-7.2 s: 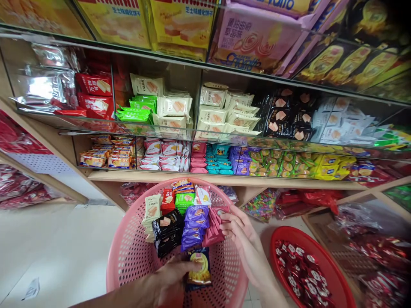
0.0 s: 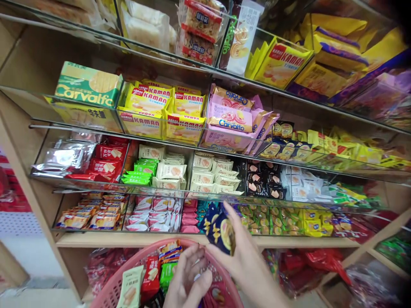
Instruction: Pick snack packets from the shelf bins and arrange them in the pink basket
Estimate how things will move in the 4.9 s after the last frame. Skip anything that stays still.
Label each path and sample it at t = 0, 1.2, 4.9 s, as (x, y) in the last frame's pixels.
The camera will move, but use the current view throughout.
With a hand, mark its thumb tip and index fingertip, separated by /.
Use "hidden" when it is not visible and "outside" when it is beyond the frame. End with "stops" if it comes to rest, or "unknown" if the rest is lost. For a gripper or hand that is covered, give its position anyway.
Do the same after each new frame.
bunch of navy and gold snack packets: (218, 229) (192, 290) hidden
right hand: (215, 241)/(227, 203) (198, 281)/(201, 251) (273, 123)/(280, 115)

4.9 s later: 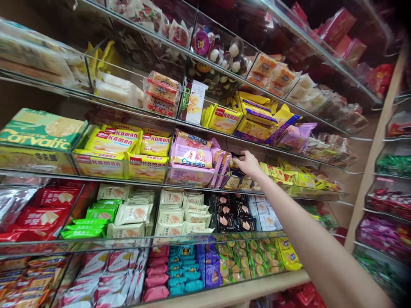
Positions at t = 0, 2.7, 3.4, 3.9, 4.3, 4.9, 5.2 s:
bunch of navy and gold snack packets: (235, 163) outside outside outside outside outside outside
right hand: (232, 160)/(237, 153) outside/(187, 298) outside outside outside outside outside

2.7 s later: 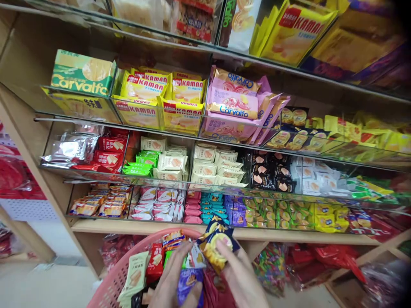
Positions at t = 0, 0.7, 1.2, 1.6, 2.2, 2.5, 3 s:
bunch of navy and gold snack packets: (216, 243) (192, 263) (189, 266) (197, 271) outside outside outside
left hand: (191, 279)/(191, 244) (188, 281)/(188, 248) (186, 282)/(185, 245) (197, 290)/(195, 249) outside outside outside
right hand: (221, 241)/(219, 227) (209, 257)/(199, 259) (209, 264)/(198, 275) (216, 273)/(203, 277) (270, 298)/(254, 294) (268, 303)/(254, 297) outside/(241, 301)

